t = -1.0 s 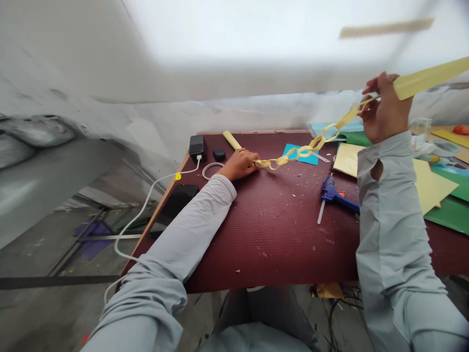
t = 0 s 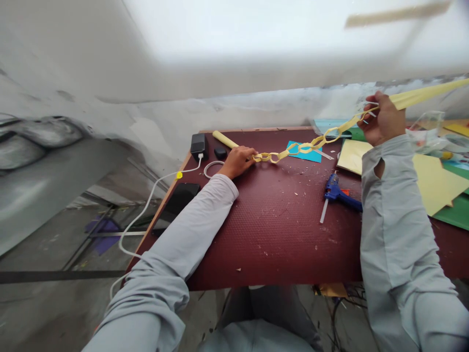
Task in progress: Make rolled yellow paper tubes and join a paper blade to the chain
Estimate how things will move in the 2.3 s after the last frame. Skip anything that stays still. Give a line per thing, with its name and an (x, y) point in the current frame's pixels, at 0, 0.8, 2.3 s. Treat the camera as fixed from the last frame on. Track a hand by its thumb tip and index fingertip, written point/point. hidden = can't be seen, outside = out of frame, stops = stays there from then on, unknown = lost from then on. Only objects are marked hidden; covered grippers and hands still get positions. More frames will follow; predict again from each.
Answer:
yellow paper chain with tube handle and blade: (303, 148) (309, 154) (322, 151)
left hand: (257, 160)/(257, 156) (278, 175)/(281, 163) (316, 168)/(317, 149)
right hand: (377, 91)/(373, 99) (376, 81)/(373, 94) (372, 80)/(370, 91)

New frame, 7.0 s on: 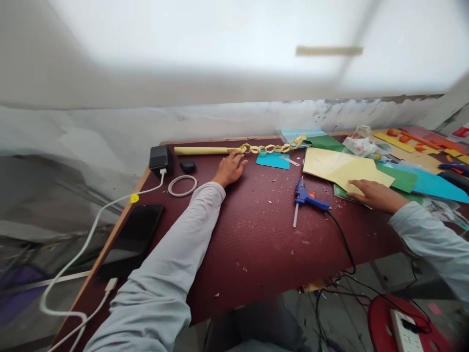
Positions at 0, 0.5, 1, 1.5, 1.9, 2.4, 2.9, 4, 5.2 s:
small yellow paper sheet: (348, 178) (329, 170) (233, 191) (239, 187) (226, 183) (229, 186) (236, 186) (250, 205) (246, 207)
left hand: (247, 162)/(246, 156) (254, 162)/(252, 153) (229, 189)/(221, 164) (232, 188)/(233, 181) (230, 190)/(232, 182) (232, 194)/(236, 184) (210, 174)/(227, 176) (244, 200)/(246, 198) (235, 192)/(234, 193)

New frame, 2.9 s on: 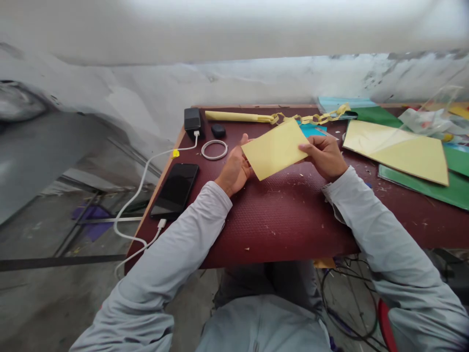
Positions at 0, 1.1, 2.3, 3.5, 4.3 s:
small yellow paper sheet: (276, 149) (290, 170) (290, 169) (283, 174) (279, 172)
left hand: (247, 135)/(262, 141) (281, 166)/(280, 166) (274, 155)/(269, 158) (265, 148)/(262, 149) (262, 145)/(259, 147)
right hand: (299, 144)/(308, 153) (299, 145)/(300, 138) (302, 146)/(301, 141) (306, 141)/(301, 152) (296, 150)/(289, 158)

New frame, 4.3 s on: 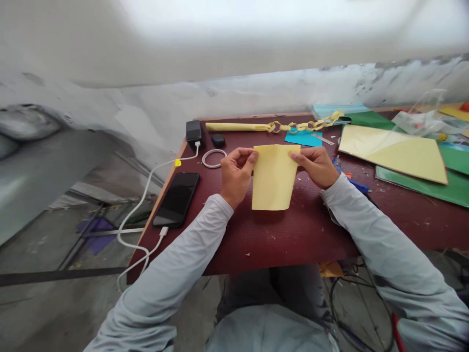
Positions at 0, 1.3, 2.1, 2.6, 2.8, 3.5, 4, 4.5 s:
small yellow paper sheet: (275, 177) (280, 155) (277, 151) (276, 151) (276, 150) (274, 149) (271, 144) (270, 144)
left hand: (258, 153)/(256, 154) (271, 165)/(267, 167) (270, 165)/(265, 167) (270, 164)/(265, 168) (270, 165)/(265, 168) (268, 163)/(263, 165) (265, 160)/(260, 162) (264, 160)/(259, 162)
right hand: (291, 156)/(285, 164) (292, 150)/(286, 156) (285, 168)/(282, 172) (286, 166)/(283, 172) (285, 167)/(282, 171) (285, 171)/(283, 174) (286, 174)/(291, 180) (286, 174)/(289, 178)

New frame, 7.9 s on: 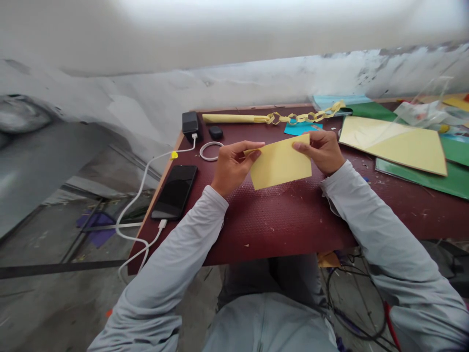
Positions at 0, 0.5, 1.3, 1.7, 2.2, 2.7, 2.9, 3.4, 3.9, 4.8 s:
small yellow paper sheet: (280, 162) (280, 164) (280, 159) (278, 144) (280, 138) (282, 132) (285, 131) (293, 135) stops
left hand: (263, 151)/(264, 144) (264, 155)/(265, 146) (259, 151)/(257, 141) (254, 146)/(247, 134) (268, 164)/(266, 157) (273, 162)/(270, 156) (279, 168)/(274, 165) (279, 175)/(277, 170) (280, 168)/(275, 169) (274, 157)/(271, 162)
right hand: (296, 144)/(299, 150) (295, 146)/(294, 134) (295, 143)/(294, 136) (295, 146)/(292, 141) (297, 141)/(297, 135) (290, 156)/(288, 150) (283, 162)/(286, 161) (277, 174)/(279, 168) stops

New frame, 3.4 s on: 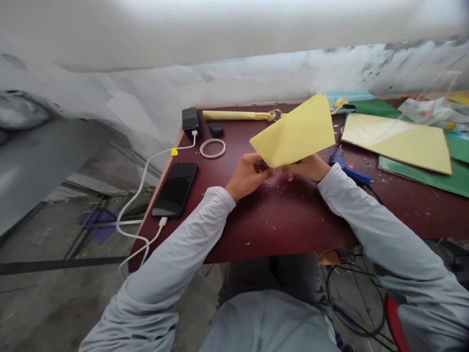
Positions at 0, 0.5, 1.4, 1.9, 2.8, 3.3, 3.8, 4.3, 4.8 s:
small yellow paper sheet: (295, 132) (294, 131) (293, 134) (294, 134) (277, 121) (276, 113) (280, 114) (287, 117) (280, 118)
left hand: (280, 173)/(278, 168) (281, 166)/(276, 167) (275, 155)/(272, 160) (275, 154)/(272, 160) (269, 148)/(268, 154) (270, 150)/(268, 152) (278, 161)/(273, 160) (276, 162)/(273, 161) (281, 163)/(274, 162)
right hand: (278, 172)/(280, 166) (279, 172)/(281, 167) (279, 172)/(280, 166) (279, 173)/(280, 166) (278, 164)/(283, 167) (277, 160)/(285, 163) (278, 162)/(283, 166) (278, 159)/(276, 164) (283, 151)/(286, 157)

